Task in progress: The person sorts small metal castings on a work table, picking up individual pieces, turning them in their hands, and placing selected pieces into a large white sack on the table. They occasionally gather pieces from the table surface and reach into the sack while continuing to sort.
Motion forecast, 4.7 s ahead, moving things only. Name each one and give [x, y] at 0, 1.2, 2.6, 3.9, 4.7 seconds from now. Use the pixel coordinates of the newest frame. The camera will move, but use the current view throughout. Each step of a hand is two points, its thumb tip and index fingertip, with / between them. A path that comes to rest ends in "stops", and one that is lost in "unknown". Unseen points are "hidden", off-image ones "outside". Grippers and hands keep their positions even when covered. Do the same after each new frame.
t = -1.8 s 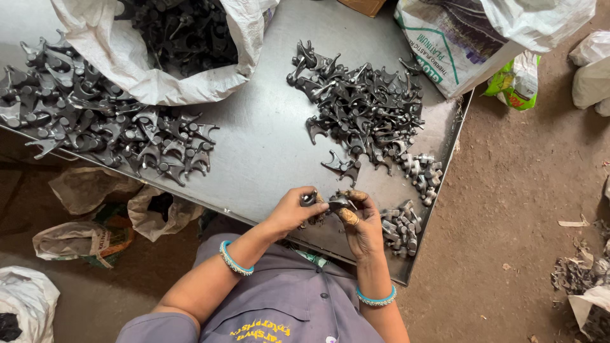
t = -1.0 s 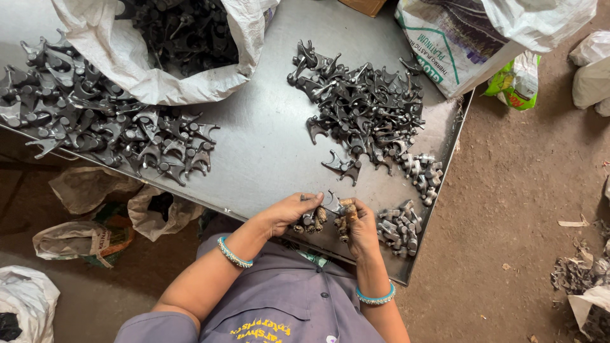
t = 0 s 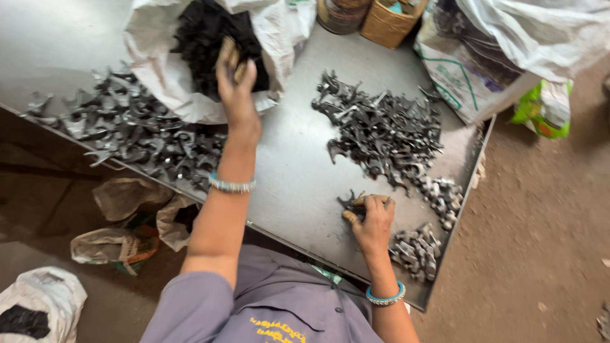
forked metal casting: [353, 205] [366, 210] [335, 212] hidden hidden
forked metal casting: hidden hidden hidden [331, 198] [354, 235]
left hand: [252, 58]/[233, 42] [313, 179]/[324, 177] [332, 182]/[340, 198] [320, 192]/[324, 180] [344, 235]/[339, 233]
right hand: [345, 214]/[357, 204] [349, 210]/[371, 203] [335, 224]/[349, 205] [331, 228]/[332, 209] [368, 243]/[374, 230]

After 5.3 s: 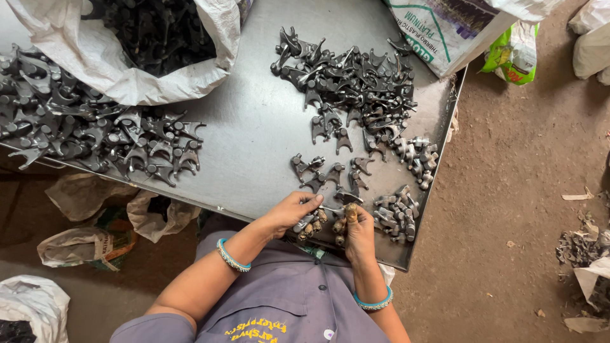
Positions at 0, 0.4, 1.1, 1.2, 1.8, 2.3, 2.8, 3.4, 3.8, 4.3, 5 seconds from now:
forked metal casting: [347, 197] [347, 197] [338, 202] [336, 206] [336, 199] [317, 193] [268, 175] hidden hidden hidden hidden
left hand: [323, 195]/[328, 207] [325, 197]/[327, 205] outside [205, 34]/[159, 11] [319, 197]/[321, 191] [310, 193]/[309, 186] [274, 150]/[281, 151] [317, 209]/[312, 192] [328, 205]/[319, 201] [323, 201]/[318, 206] [320, 194]/[318, 197]
right hand: [352, 206]/[341, 208] [327, 216]/[333, 215] [328, 218]/[338, 209] [328, 219]/[340, 211] [345, 204]/[340, 198] [340, 208]/[345, 202] [326, 219]/[338, 201] [334, 208]/[347, 190] [351, 202]/[349, 194] [353, 204]/[348, 197] [340, 212]/[348, 188]

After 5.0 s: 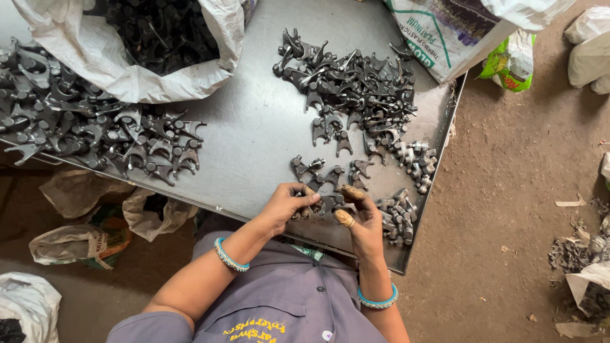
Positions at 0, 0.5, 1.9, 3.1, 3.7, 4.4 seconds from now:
forked metal casting: [331, 201] [324, 196] [228, 115] hidden hidden hidden
left hand: [318, 196]/[316, 199] [317, 196]/[319, 203] [245, 108]/[238, 98] [303, 72]/[299, 56] [321, 108]/[321, 88] [313, 186]/[311, 184]
right hand: [338, 215]/[347, 191] [332, 206]/[334, 194] [311, 206]/[322, 184] [332, 174]/[338, 165] [308, 140]/[320, 129] [312, 190]/[319, 182]

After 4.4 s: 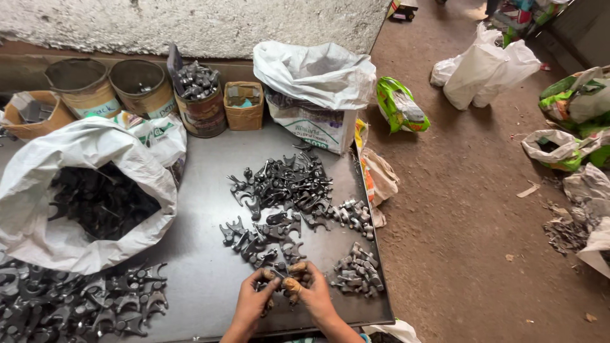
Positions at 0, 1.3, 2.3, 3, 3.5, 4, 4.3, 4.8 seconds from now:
forked metal casting: [281, 276] [270, 267] hidden hidden hidden hidden hidden hidden
forked metal casting: hidden hidden [286, 263] [291, 273] [287, 280] [270, 280] hidden hidden
left hand: [284, 274]/[282, 273] [270, 251]/[276, 256] [284, 280]/[274, 265] [285, 266]/[273, 246] [284, 273]/[284, 278] [280, 265]/[279, 271] [297, 254]/[295, 260] [285, 227]/[298, 244]
right hand: [285, 277]/[290, 268] [315, 260]/[319, 248] [293, 287]/[300, 262] [298, 283]/[302, 264] [293, 287]/[294, 261] [329, 255]/[302, 249] [302, 271]/[299, 241] [278, 223]/[277, 223]

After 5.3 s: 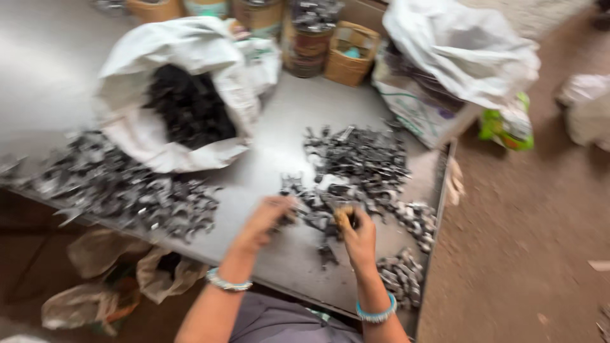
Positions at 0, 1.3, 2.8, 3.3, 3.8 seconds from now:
forked metal casting: hidden hidden [367, 216] [360, 219] [343, 233]
heap of dark forked castings: [360, 158] [346, 163] [330, 169] stops
left hand: [298, 197]/[299, 208] [396, 141]/[413, 122] [303, 222]/[290, 173] unknown
right hand: [338, 209]/[336, 213] [375, 150]/[404, 126] [316, 242]/[322, 217] [360, 227]/[369, 215] [338, 245]/[347, 231]

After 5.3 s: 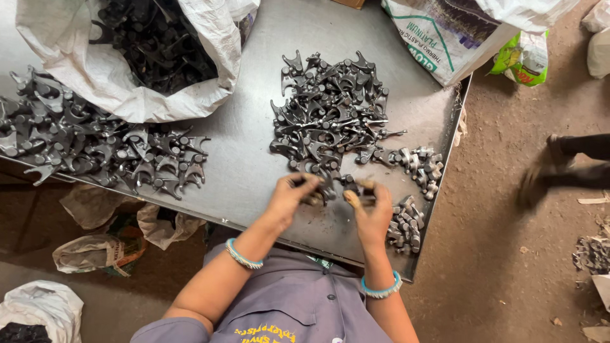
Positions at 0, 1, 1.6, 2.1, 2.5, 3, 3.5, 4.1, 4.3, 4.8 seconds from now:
large white sack of dark castings: [133, 50] [133, 50] [133, 50] [145, 27] [181, 20] [217, 33] [206, 58] stops
forked metal casting: [325, 187] [316, 199] [242, 138] hidden hidden hidden hidden hidden hidden hidden
forked metal casting: hidden hidden [342, 176] [340, 178] [346, 163] [344, 176] [350, 192] [328, 195] [302, 204] hidden
left hand: [318, 178]/[321, 180] [309, 172]/[325, 185] [258, 127]/[248, 117] [236, 98]/[177, 49] [212, 83]/[208, 83] [256, 96]/[256, 95] [322, 178]/[315, 165] [324, 186]/[322, 188] [300, 171]/[314, 186] [297, 164]/[275, 139]
right hand: [344, 194]/[356, 183] [342, 200]/[348, 188] [338, 180]/[343, 163] [335, 184]/[340, 167] [340, 166]/[339, 143] [342, 181]/[347, 165] [357, 199]/[361, 177] [330, 203]/[336, 193] [315, 208]/[330, 196] [316, 203]/[329, 189]

